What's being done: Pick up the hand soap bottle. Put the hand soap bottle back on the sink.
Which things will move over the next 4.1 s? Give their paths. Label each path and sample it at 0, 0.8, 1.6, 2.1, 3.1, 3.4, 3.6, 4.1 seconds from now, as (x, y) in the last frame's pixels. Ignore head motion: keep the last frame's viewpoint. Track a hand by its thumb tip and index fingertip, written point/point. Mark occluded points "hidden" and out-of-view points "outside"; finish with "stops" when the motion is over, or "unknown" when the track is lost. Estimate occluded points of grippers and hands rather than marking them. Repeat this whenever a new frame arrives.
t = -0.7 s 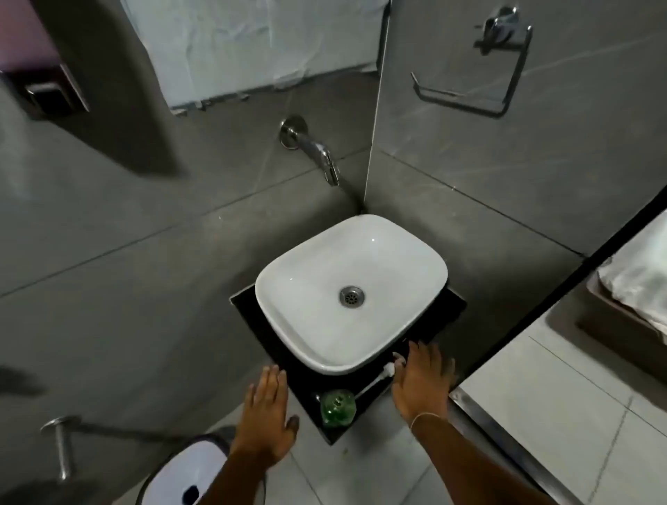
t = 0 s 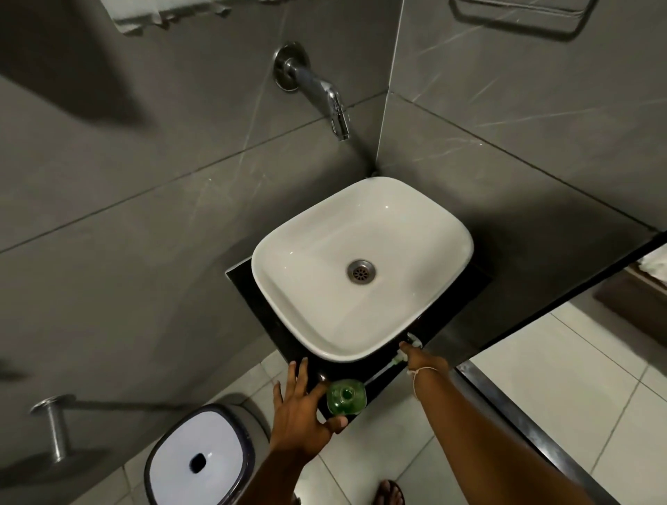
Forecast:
white soap pump with tube: (402, 354) (346, 381) (340, 393) (342, 389) (349, 390) stops
right hand: (399, 344)/(405, 359) (342, 392)/(356, 380) (331, 408)/(348, 376) (330, 400)/(346, 391) (330, 400)/(356, 395) (328, 400)/(350, 388) (329, 401)/(344, 377) (328, 400)/(343, 381)

